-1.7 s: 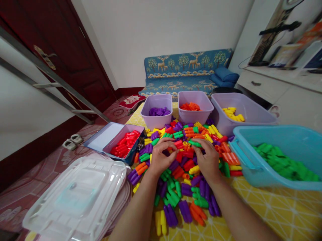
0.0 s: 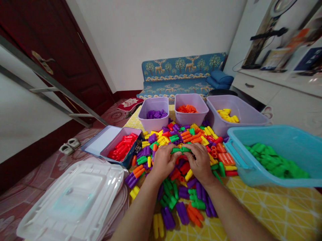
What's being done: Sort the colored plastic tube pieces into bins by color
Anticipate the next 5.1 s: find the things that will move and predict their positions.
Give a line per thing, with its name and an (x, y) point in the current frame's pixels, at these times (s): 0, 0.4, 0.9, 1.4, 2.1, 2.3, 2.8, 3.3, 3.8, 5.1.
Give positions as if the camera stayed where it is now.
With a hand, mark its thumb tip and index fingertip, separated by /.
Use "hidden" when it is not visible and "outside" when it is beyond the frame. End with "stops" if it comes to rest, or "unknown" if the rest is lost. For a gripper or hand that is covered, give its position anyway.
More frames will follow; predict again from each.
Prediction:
green tube piece: (185, 150) (185, 149) (181, 150) (191, 141) hidden hidden hidden hidden hidden hidden
left hand: (180, 152)/(179, 151) (178, 151)/(178, 150) (174, 152)/(174, 156) (167, 145)/(167, 140) (172, 149)/(174, 144) (173, 150)/(174, 142) (176, 155)/(176, 139) (171, 154)/(174, 139) (169, 147)/(168, 137) (174, 150)/(174, 148)
right hand: (184, 151)/(182, 147) (185, 150)/(181, 146) (185, 151)/(179, 146) (192, 144)/(194, 140) (251, 132)/(245, 129) (206, 138)/(205, 135) (192, 158)/(182, 143) (189, 159)/(179, 144) (182, 151)/(179, 141) (183, 151)/(180, 141)

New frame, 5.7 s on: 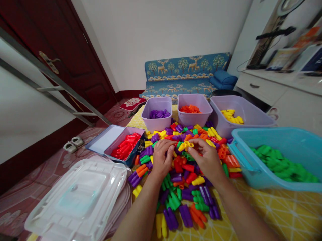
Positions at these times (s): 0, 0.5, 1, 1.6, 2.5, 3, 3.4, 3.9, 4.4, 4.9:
orange tube piece: hidden hidden (184, 144) (182, 148) (189, 146) (191, 146) (193, 145) hidden hidden hidden
orange tube piece: hidden hidden hidden (171, 142) (169, 141) (169, 141) (170, 141) (175, 147) (186, 151) (184, 104)
left hand: (173, 146)/(178, 145) (172, 146)/(175, 144) (178, 151)/(178, 140) (172, 146)/(172, 138) (170, 144)/(168, 136) (171, 145)/(168, 137) (170, 145)/(169, 138) (172, 147)/(175, 140) stops
right hand: (188, 149)/(186, 144) (210, 134)/(216, 123) (191, 151)/(184, 138) (182, 152)/(183, 142) (190, 147)/(190, 137) (193, 146)/(193, 139) (195, 147)/(194, 137) (183, 149)/(183, 136) (188, 151)/(185, 146) (196, 139)/(200, 124)

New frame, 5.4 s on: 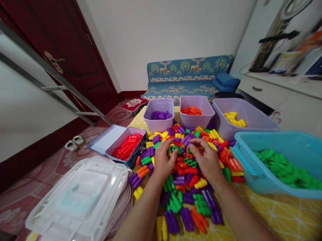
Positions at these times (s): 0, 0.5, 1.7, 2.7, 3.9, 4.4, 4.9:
purple tube piece: (187, 140) (185, 158) (161, 113) hidden hidden hidden hidden
green tube piece: (178, 150) (178, 150) (175, 150) (278, 131) hidden hidden hidden
green tube piece: (190, 162) (190, 162) (190, 162) (190, 162) (190, 162) (181, 154) (201, 139)
green tube piece: hidden hidden hidden hidden (179, 152) (173, 146) (170, 146)
right hand: (190, 146)/(189, 143) (188, 158)/(184, 152) (182, 156)/(177, 144) (271, 134)/(272, 136) (185, 165)/(185, 143) (179, 160)/(176, 142) (199, 142)/(199, 139)

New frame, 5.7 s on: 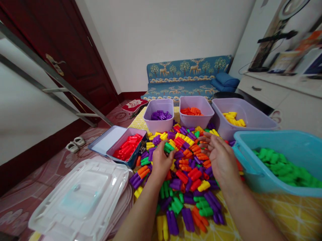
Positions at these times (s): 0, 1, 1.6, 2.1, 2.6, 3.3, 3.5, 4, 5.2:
green tube piece: (169, 148) (218, 131) hidden hidden hidden hidden hidden hidden hidden
red tube piece: (179, 142) (179, 142) (179, 142) (179, 142) (177, 149) (157, 142) (140, 138) hidden hidden
left hand: (174, 150)/(170, 142) (175, 146)/(170, 137) (172, 150)/(173, 138) (175, 149)/(178, 152) (179, 150)/(179, 141) (162, 141)/(161, 137) (142, 139)/(141, 135) (165, 145)/(164, 138) (171, 150)/(171, 147)
right hand: (212, 136)/(206, 135) (221, 133)/(221, 133) (227, 134)/(222, 132) (179, 158)/(178, 147) (183, 152)/(180, 145) (189, 150)/(186, 147) (190, 149)/(186, 147) (196, 147)/(193, 144) (186, 151)/(186, 144)

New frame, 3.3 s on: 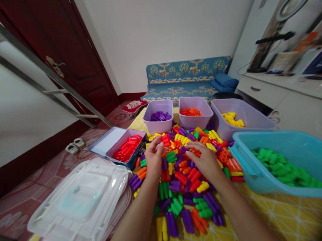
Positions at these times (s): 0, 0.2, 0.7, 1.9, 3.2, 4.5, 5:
red tube piece: (156, 143) (140, 139) hidden hidden hidden hidden hidden
left hand: (162, 142)/(160, 138) (142, 140)/(141, 136) (165, 146)/(164, 139) (170, 151)/(171, 147) (174, 150)/(178, 152) (173, 150)/(172, 151) (178, 158)/(183, 152)
right hand: (188, 151)/(185, 148) (189, 150)/(186, 148) (196, 148)/(193, 145) (185, 152)/(185, 144) (199, 163)/(189, 149) (194, 149)/(194, 140) (188, 155)/(184, 145)

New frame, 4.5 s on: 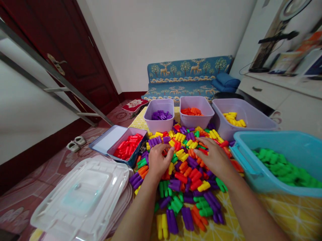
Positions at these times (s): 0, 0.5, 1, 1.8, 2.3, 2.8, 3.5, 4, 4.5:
yellow tube piece: hidden (179, 149) (170, 145) (176, 147) (184, 156) (228, 109) hidden hidden hidden
purple tube piece: hidden hidden hidden hidden hidden hidden (181, 156) (181, 152) (182, 148)
left hand: (173, 149)/(172, 150) (178, 157)/(183, 151) (171, 150)/(173, 146) (175, 152)/(174, 145) (181, 154)/(181, 148) (171, 148)/(173, 147) (181, 165)/(184, 150) (179, 158)/(184, 149) (181, 153)/(180, 142)
right hand: (195, 148)/(194, 140) (188, 154)/(185, 145) (187, 154)/(185, 153) (186, 149)/(185, 141) (183, 157)/(179, 150) (225, 131)/(222, 124) (187, 162)/(180, 145) (183, 156)/(181, 145) (182, 153)/(181, 146)

